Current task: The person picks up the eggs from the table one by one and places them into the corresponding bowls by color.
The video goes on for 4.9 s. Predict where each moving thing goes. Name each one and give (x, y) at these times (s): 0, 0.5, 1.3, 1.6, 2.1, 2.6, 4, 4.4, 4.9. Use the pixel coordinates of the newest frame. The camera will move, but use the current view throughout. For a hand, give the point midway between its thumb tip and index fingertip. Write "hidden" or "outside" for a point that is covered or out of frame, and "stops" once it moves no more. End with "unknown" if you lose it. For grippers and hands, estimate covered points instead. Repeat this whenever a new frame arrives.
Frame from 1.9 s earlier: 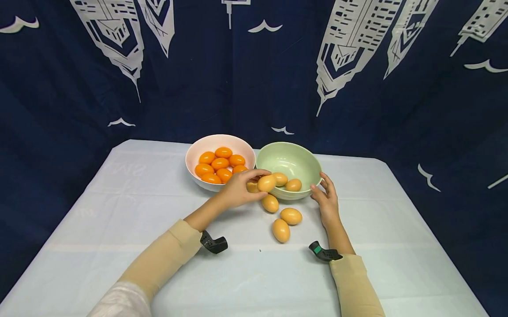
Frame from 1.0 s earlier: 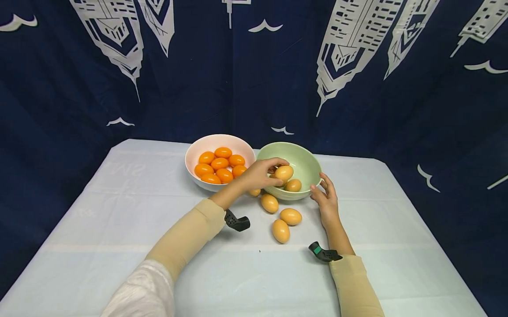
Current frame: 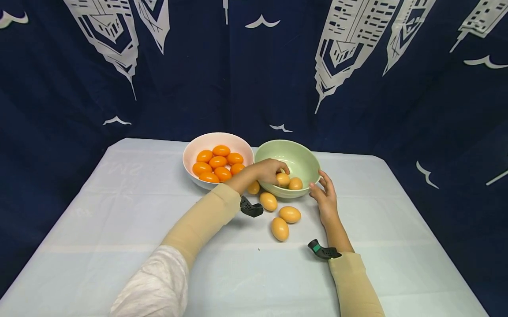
left hand: (289, 180) (287, 180) (293, 170) (291, 169) (285, 170) (273, 175) (260, 188) stops

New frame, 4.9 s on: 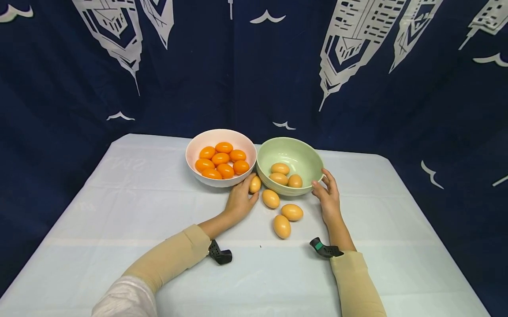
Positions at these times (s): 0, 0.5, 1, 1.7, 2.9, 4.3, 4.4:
tan egg: (255, 184) (252, 188) (252, 187) (263, 170) (284, 168) (285, 177) (286, 177)
left hand: (262, 183) (259, 187) (260, 186) (271, 169) (293, 170) (292, 177) (293, 177)

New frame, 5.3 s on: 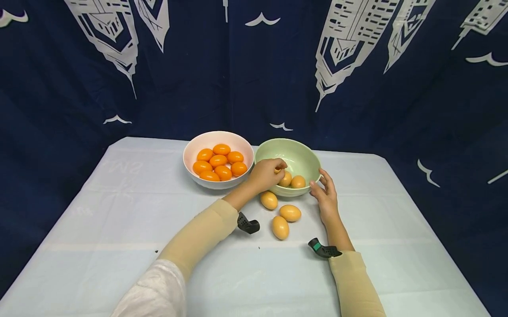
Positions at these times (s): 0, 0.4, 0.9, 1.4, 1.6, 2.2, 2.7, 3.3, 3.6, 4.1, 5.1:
tan egg: (269, 200) (269, 200) (269, 200) (269, 200) (268, 200) (267, 200) (266, 199) (269, 194) (272, 191) (278, 184) (285, 171)
left hand: (291, 169) (285, 181) (275, 193) (276, 196) (276, 198) (276, 199) (276, 199) (278, 195) (281, 191) (287, 184) (294, 171)

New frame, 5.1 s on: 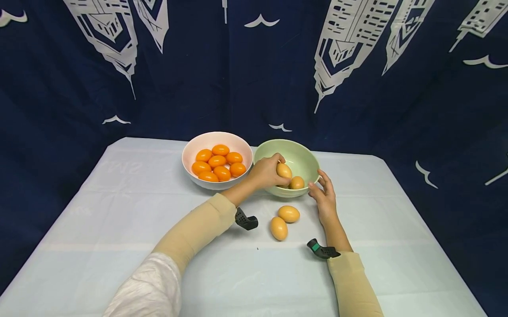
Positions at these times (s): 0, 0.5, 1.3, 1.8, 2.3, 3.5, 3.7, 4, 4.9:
left hand: (292, 172) (289, 173) (287, 179) (288, 180) (289, 166) (288, 200) (289, 208) (290, 222) (289, 235)

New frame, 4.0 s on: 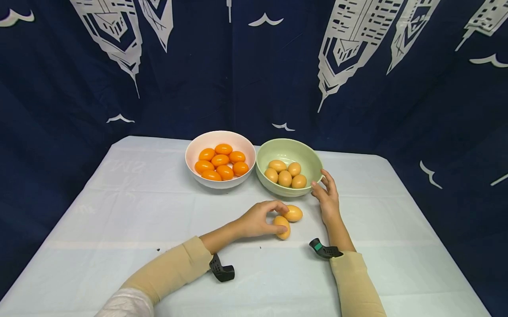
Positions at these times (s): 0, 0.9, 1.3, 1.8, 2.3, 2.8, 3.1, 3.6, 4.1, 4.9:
tan egg: (281, 227) (282, 232) (282, 232) (282, 232) (284, 224) (289, 202) (291, 190) (293, 175) (292, 177) (290, 181)
left hand: (293, 221) (292, 235) (290, 234) (290, 235) (292, 227) (298, 205) (299, 193) (302, 176) (300, 178) (297, 182)

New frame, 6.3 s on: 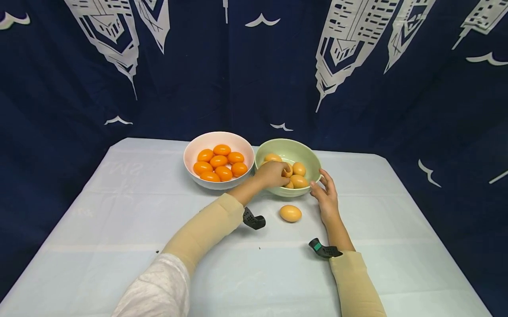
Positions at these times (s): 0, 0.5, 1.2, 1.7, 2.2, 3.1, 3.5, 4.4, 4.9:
tan egg: (291, 213) (291, 213) (291, 213) (291, 213) (291, 214) (291, 215) (290, 215) (299, 203) (295, 182)
left hand: (295, 177) (302, 183) (307, 198) (305, 206) (303, 212) (301, 217) (302, 216) (309, 202) (305, 182)

